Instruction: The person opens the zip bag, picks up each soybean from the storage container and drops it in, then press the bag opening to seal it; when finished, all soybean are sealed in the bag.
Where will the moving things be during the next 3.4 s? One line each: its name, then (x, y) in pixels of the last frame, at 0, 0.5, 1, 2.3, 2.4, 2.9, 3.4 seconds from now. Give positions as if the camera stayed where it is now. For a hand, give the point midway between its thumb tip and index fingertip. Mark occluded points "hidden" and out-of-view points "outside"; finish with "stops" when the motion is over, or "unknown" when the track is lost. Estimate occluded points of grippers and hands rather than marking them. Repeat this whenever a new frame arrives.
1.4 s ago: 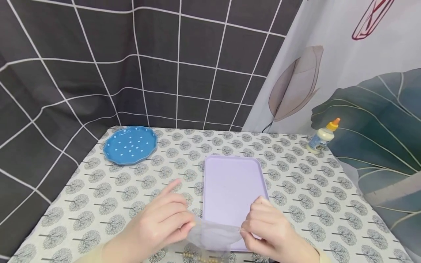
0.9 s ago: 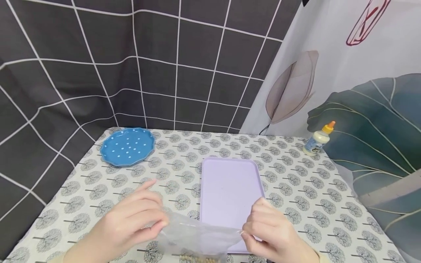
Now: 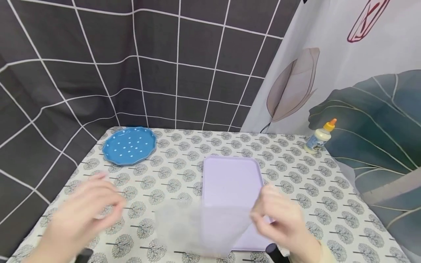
clear zip bag with soybeans: (199, 229) (196, 220) (183, 225) (161, 201) (158, 207) (166, 209) (171, 202)
left hand: (127, 211) (149, 193) (147, 190) (127, 180) (123, 183) (139, 169) (153, 165)
right hand: (254, 222) (247, 217) (244, 210) (218, 189) (218, 193) (205, 173) (203, 166)

